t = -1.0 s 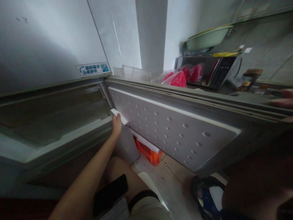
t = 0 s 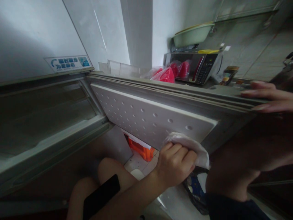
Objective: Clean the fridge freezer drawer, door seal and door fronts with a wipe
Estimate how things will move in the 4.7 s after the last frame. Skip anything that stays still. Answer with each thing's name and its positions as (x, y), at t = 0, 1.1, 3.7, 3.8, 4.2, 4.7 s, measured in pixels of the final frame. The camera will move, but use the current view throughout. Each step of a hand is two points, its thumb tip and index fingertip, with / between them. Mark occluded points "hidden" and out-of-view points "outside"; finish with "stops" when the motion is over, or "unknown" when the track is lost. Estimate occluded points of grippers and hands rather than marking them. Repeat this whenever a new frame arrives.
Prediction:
white cleaning wipe: (189, 145) (202, 144) (137, 142) (150, 149) (175, 165) (187, 166)
left hand: (194, 158)/(190, 161) (203, 154)/(206, 158) (135, 137)/(137, 136) (147, 144)/(148, 146) (174, 159)/(173, 168) (198, 173)/(196, 178)

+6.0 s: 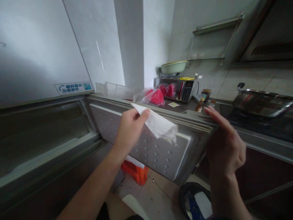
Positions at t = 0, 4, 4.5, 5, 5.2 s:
white cleaning wipe: (157, 123) (100, 134) (109, 120) (158, 143) (114, 124)
silver middle fridge door: (146, 137) hidden hidden hidden (142, 144)
left hand: (150, 110)/(149, 117) (100, 128)/(103, 132) (112, 119)/(115, 121) (159, 151)/(157, 152) (116, 125)/(118, 126)

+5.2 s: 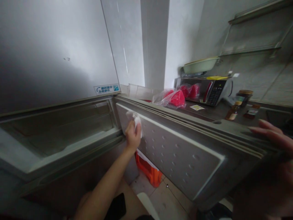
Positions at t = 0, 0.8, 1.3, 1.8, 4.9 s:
white cleaning wipe: (136, 122) (192, 167) (142, 139) (119, 129) hidden
left hand: (138, 124)/(140, 125) (193, 181)/(190, 179) (145, 145)/(146, 145) (121, 126)/(122, 128) unknown
right hand: (281, 161)/(269, 132) (278, 167)/(271, 138) unknown

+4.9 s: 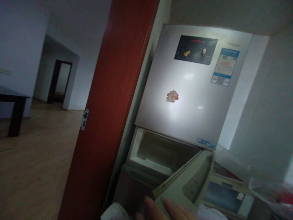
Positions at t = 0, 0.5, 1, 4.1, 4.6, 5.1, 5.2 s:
white cleaning wipe: hidden hidden (108, 194) (213, 193) (206, 158) stops
silver middle fridge door: hidden (166, 170) (169, 162) stops

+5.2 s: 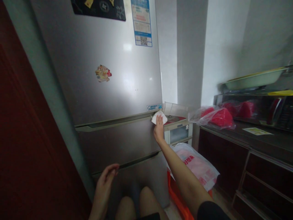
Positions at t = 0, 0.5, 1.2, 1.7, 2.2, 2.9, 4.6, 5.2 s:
white cleaning wipe: (159, 118) (160, 120) (160, 118) (162, 146) (163, 127) (161, 126) hidden (156, 117)
left hand: (116, 169)/(117, 166) (107, 138)/(106, 128) (106, 135)/(106, 125) stops
right hand: (159, 127)/(158, 115) (159, 131)/(158, 118) (160, 127)/(158, 117) (158, 145)/(161, 142) (158, 128)/(161, 123) (160, 134)/(161, 124) unknown

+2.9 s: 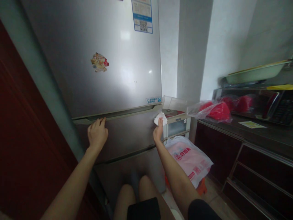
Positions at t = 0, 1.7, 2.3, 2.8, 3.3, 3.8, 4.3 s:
white cleaning wipe: (160, 119) hidden (155, 111) (158, 136) (160, 129) (156, 113) (157, 139)

